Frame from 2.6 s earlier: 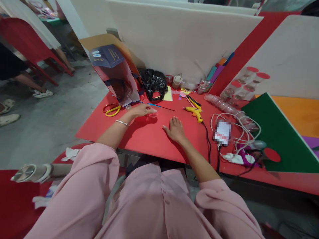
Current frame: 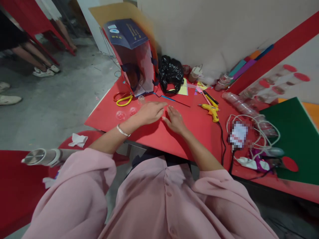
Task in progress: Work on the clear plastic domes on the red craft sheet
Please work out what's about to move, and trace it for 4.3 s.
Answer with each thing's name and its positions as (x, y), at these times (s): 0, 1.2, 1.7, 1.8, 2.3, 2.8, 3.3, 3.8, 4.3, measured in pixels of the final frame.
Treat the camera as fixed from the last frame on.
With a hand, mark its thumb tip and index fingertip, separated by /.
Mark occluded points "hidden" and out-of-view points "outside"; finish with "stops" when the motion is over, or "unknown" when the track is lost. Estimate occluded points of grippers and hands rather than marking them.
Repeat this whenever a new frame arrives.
left hand: (162, 110)/(165, 107) (169, 124)/(171, 117) (175, 128)/(173, 116) (175, 129)/(173, 117) (171, 125)/(173, 116) (178, 125)/(178, 116) (210, 168)/(210, 166) (187, 151)/(193, 137) (148, 155)/(146, 142)
right hand: (163, 118)/(166, 108) (173, 125)/(174, 116) (175, 121)/(180, 112) (187, 127)/(193, 119) (171, 130)/(175, 120) (213, 124)/(211, 119) (211, 125)/(208, 120) (204, 127)/(199, 124) (197, 130)/(197, 122)

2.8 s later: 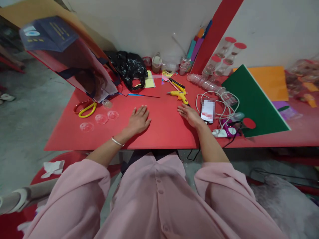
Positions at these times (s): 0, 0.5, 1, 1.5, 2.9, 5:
left hand: (151, 118)/(150, 109) (185, 150)/(187, 148) (165, 141)/(168, 125) (128, 158)/(122, 145) (162, 114)/(156, 118) (152, 104)/(154, 102)
right hand: (183, 107)/(181, 103) (181, 109)/(179, 105) (176, 113)/(172, 111) (170, 118)/(170, 110) (170, 116)/(167, 121) (148, 96)/(144, 95)

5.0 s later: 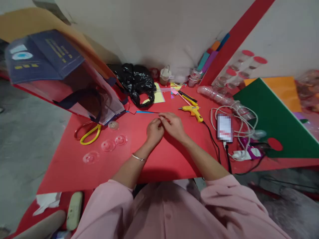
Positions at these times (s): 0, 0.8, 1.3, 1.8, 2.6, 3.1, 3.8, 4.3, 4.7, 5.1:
long translucent glue stick: (168, 90) (168, 90) (162, 89) (176, 88) (221, 103) (196, 136) (194, 148) (195, 150) (198, 148) (198, 152)
left hand: (164, 124)/(166, 122) (164, 122)/(165, 125) (162, 118)/(163, 121) (162, 118)/(163, 121) (177, 118)/(176, 119) (201, 129)/(195, 122) (152, 106)/(158, 110) (152, 110)/(159, 118) (161, 116)/(163, 120) (192, 143)/(184, 139)
right hand: (161, 118)/(156, 116) (174, 107)/(171, 106) (168, 87)/(166, 89) (197, 87)/(195, 88) (210, 140)/(201, 134) (197, 163)/(185, 157) (231, 173)/(218, 158) (230, 159)/(222, 156) (216, 155)/(211, 150) (205, 154)/(201, 148)

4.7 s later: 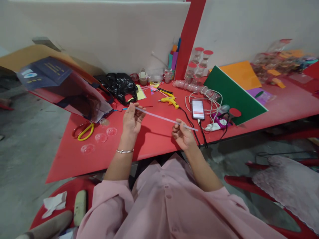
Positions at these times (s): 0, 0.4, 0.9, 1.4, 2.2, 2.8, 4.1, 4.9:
long translucent glue stick: (163, 118) (162, 119) (166, 124) (214, 132) (223, 146) (267, 154) hidden (126, 130)
left hand: (133, 100)/(137, 105) (156, 113)/(154, 115) (167, 120)/(162, 120) (231, 137)/(225, 139) (266, 165)/(251, 137) (255, 166)/(235, 153) (180, 129)/(194, 127) (107, 116)/(120, 127)
right hand: (179, 122)/(178, 121) (169, 121)/(169, 120) (177, 150)/(170, 148) (212, 146)/(206, 154) (225, 152)/(226, 155) (315, 174)/(289, 172) unknown

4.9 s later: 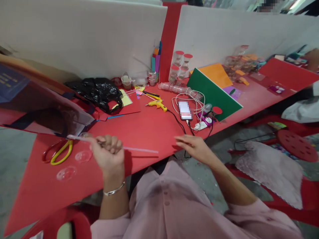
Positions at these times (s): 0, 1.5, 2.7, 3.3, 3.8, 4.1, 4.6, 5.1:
red craft sheet: (141, 136) (141, 136) (141, 136) (147, 143) (148, 145) (143, 143) (142, 139) (144, 137)
long translucent glue stick: (114, 145) (154, 134) (152, 115) (152, 114) (152, 115) (152, 116) (158, 118) (142, 129)
left hand: (88, 133)/(106, 144) (170, 127)/(166, 117) (142, 130)/(135, 121) (163, 148)/(161, 138) (175, 144)/(173, 135) (192, 197)/(196, 187) (142, 173)/(146, 160) (142, 137)/(141, 138)

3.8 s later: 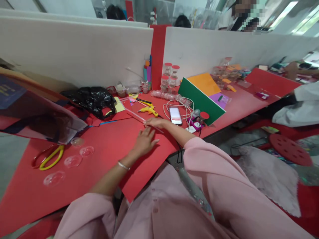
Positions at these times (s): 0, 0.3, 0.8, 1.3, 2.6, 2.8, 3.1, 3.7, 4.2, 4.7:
red craft sheet: (138, 149) (134, 148) (133, 143) stops
long translucent glue stick: (143, 120) (143, 121) (148, 122) (133, 133) (137, 122) (136, 126) (139, 121) (139, 121) (140, 123) (137, 127)
left hand: (164, 147)/(163, 139) (178, 199)/(184, 189) (132, 178)/(136, 164) (130, 141)/(130, 142) (122, 121)/(123, 123) (135, 125)/(135, 126) (119, 121)/(118, 123) (126, 123)/(116, 115) (130, 128)/(130, 126) (133, 129)/(134, 127)

